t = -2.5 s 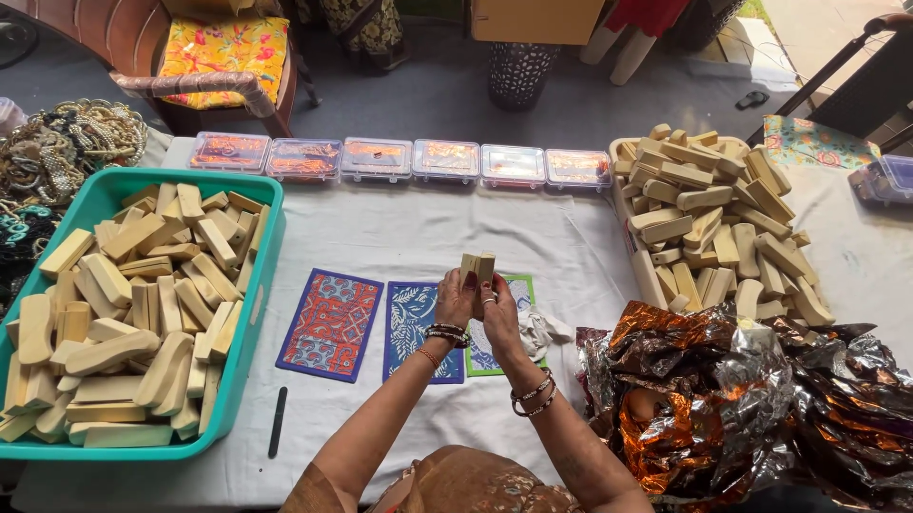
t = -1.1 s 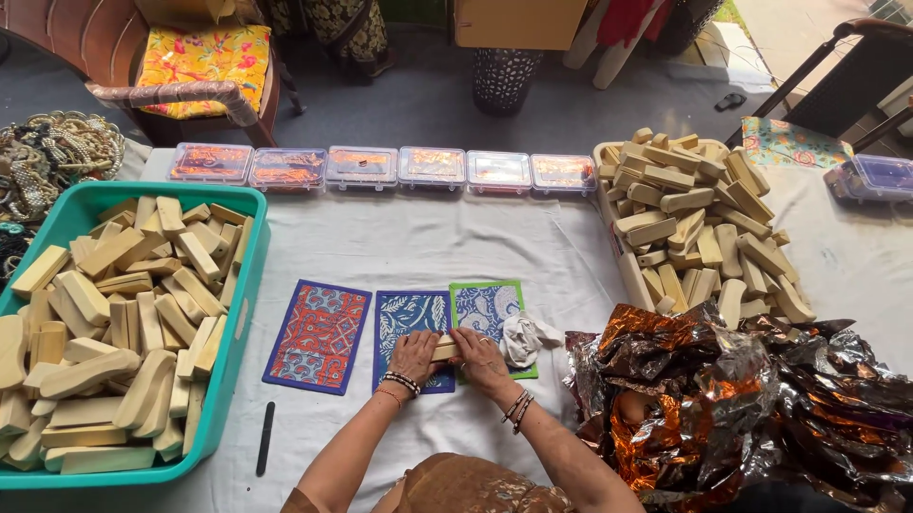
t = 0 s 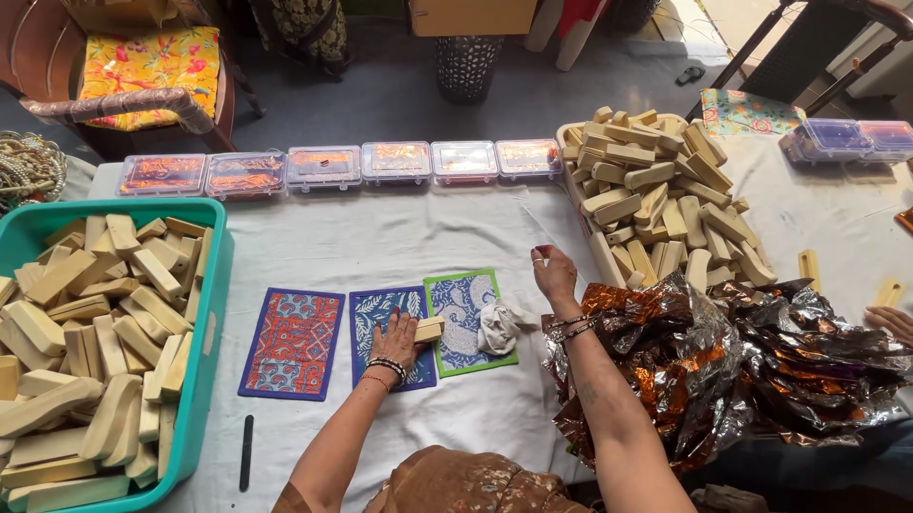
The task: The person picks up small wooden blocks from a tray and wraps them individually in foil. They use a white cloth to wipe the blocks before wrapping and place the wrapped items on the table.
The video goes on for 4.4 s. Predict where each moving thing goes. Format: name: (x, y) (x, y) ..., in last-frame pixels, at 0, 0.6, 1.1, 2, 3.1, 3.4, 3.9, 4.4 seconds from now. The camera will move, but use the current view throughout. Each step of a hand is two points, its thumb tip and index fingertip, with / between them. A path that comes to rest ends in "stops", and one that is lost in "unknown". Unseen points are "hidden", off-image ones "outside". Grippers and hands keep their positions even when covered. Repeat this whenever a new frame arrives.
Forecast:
flat wooden slat: hidden hidden hidden hidden (201, 290) (275, 348) (194, 262) (198, 251)
left hand: (420, 344)/(414, 317) (418, 347)/(413, 318) (432, 340)/(409, 306) (201, 332)/(172, 311) (154, 264)/(157, 246) (289, 306)/(290, 295) (208, 304)/(210, 288) (323, 313)/(314, 295)
right hand: (533, 250)/(538, 249) (435, 339)/(423, 313) stops

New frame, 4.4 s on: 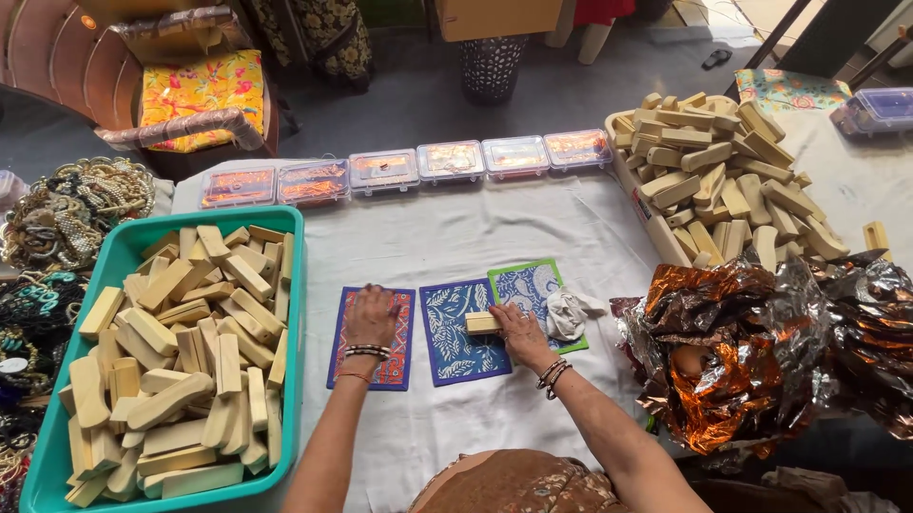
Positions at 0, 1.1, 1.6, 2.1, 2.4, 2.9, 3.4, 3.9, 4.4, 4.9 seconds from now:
pair of pale wooden blocks: (484, 323) (494, 326) (495, 328) (464, 305) (481, 290) (480, 328) (471, 337) (476, 328) (476, 287) (478, 317)
copper and silver foil sheet: hidden (696, 289) (738, 277) (534, 280) (483, 313) (462, 303) (458, 304) (456, 312) (477, 293) (486, 291)
left hand: (399, 309)/(389, 292) (478, 335)/(485, 312) (478, 335)/(485, 313) (469, 319)/(456, 295) (480, 308)/(465, 281) (475, 345)/(470, 318) (469, 352)/(463, 320) (430, 365)/(427, 356) (481, 362)/(486, 332) (494, 382)/(489, 339)
right hand: (501, 331)/(492, 306) (658, 294)/(688, 293) (723, 279)/(725, 284) (539, 306)/(531, 296) (481, 357)/(468, 348) (492, 339)/(494, 333) (493, 347)/(482, 320) (489, 342)/(493, 318) (485, 305)/(491, 285) (485, 330)/(488, 313)

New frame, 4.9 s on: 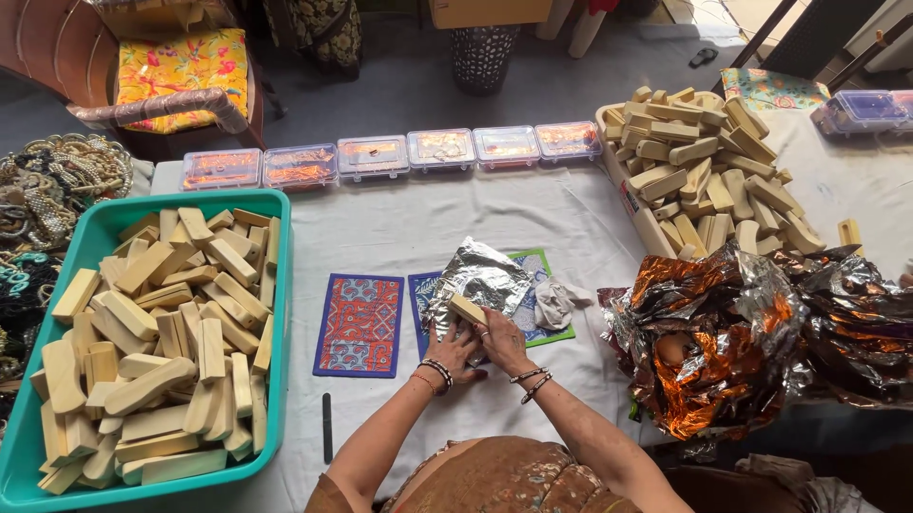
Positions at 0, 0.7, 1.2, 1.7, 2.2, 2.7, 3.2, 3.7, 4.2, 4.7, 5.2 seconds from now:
left hand: (484, 376)/(480, 332) (445, 324)/(448, 307) (445, 343)/(450, 321) (452, 344)/(456, 342) (459, 341)/(462, 337) (458, 327)/(466, 318) (456, 320)/(453, 310) (448, 308)/(443, 311) (456, 322)/(461, 309) (453, 330)/(456, 306) (458, 321)/(464, 314)

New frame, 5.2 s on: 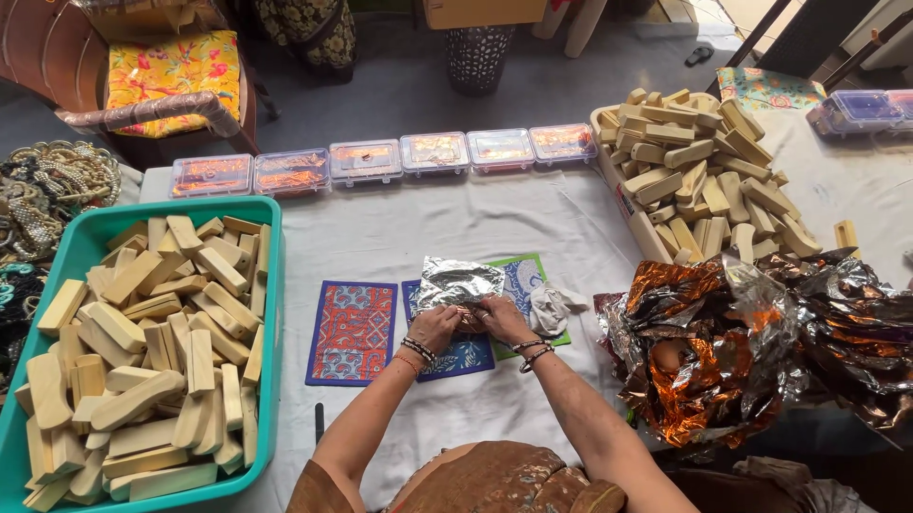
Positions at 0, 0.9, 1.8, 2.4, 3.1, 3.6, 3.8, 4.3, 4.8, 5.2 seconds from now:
copper and silver foil sheet: (461, 288) (465, 290) (464, 306) (464, 304) (462, 321) (458, 325) (459, 316) (461, 321) (463, 319) (467, 306)
left hand: (454, 322)/(460, 315) (444, 325)/(461, 309) (445, 327)/(448, 316) (451, 323)/(454, 316) (443, 350)/(451, 325) (445, 331)/(451, 317) (451, 319)/(450, 309) (450, 316)/(454, 309) (447, 327)/(457, 304) (443, 304)/(412, 276)
right hand: (477, 313)/(480, 309) (476, 313)/(476, 295) (472, 328)/(471, 317) (470, 325)/(468, 311) (474, 345)/(467, 326) (477, 325)/(472, 320) (479, 315)/(472, 311) (476, 315)/(470, 307) (474, 337)/(472, 306) (478, 319)/(476, 317)

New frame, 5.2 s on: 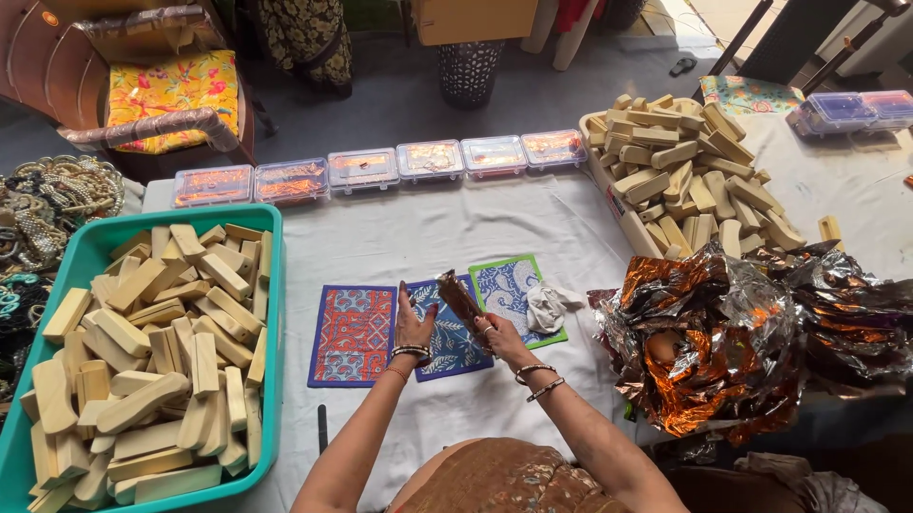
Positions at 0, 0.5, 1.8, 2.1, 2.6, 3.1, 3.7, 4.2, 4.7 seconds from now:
copper and silver foil sheet: (464, 306) (455, 290) (448, 292) (444, 314) (439, 313) (520, 254) (587, 229) (609, 233) (608, 234)
left hand: (440, 305)/(409, 278) (450, 283)/(468, 273) (450, 293)/(445, 279) (433, 285)/(430, 276) (396, 274)/(393, 271) (464, 357)/(456, 323) (467, 355)/(459, 318) stops
right hand: (474, 319)/(473, 318) (479, 298)/(460, 310) (469, 316)/(464, 297) (465, 319)/(454, 310) (471, 326)/(464, 314) (533, 264)/(530, 259) (599, 234)/(606, 238) (620, 235)/(624, 243) (629, 244)/(638, 263)

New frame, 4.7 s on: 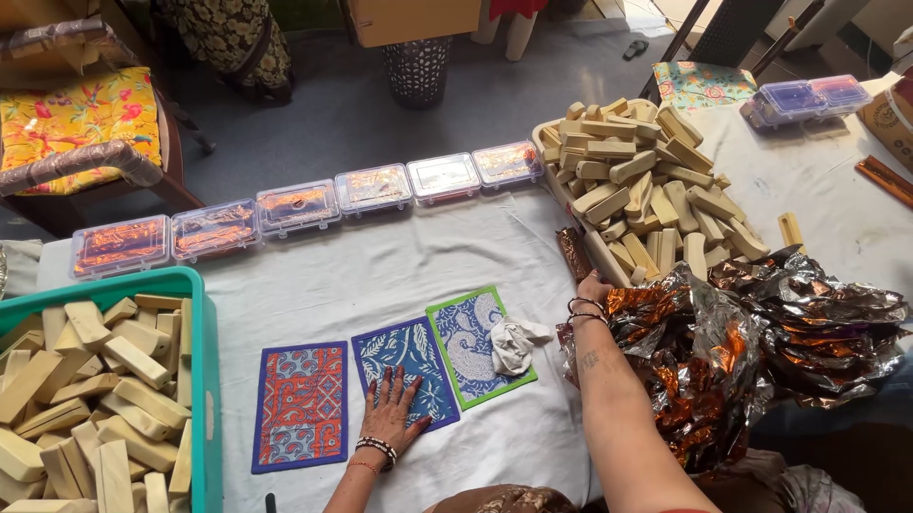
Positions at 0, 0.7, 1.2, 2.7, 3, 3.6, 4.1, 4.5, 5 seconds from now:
crumpled white cloth: (516, 343) (512, 335) (494, 341) (510, 344) (510, 344) (510, 344) (504, 323) (537, 308) hidden
pale wooden block: hidden hidden hidden hidden (613, 209) (429, 377) (443, 379) stops
left hand: (432, 419)/(420, 376) (433, 420)/(421, 377) (431, 416)/(420, 377) (447, 404)/(427, 372) (447, 405)/(428, 373) (450, 417)/(400, 368) (447, 427)/(415, 370) stops
right hand: (596, 267)/(608, 284) (470, 392)/(478, 363) (474, 387)/(472, 368) (652, 257)/(653, 242) (613, 238)/(607, 225) (453, 394)/(438, 391) (502, 357)/(497, 342) (527, 301)/(537, 303) (628, 270)/(648, 259)

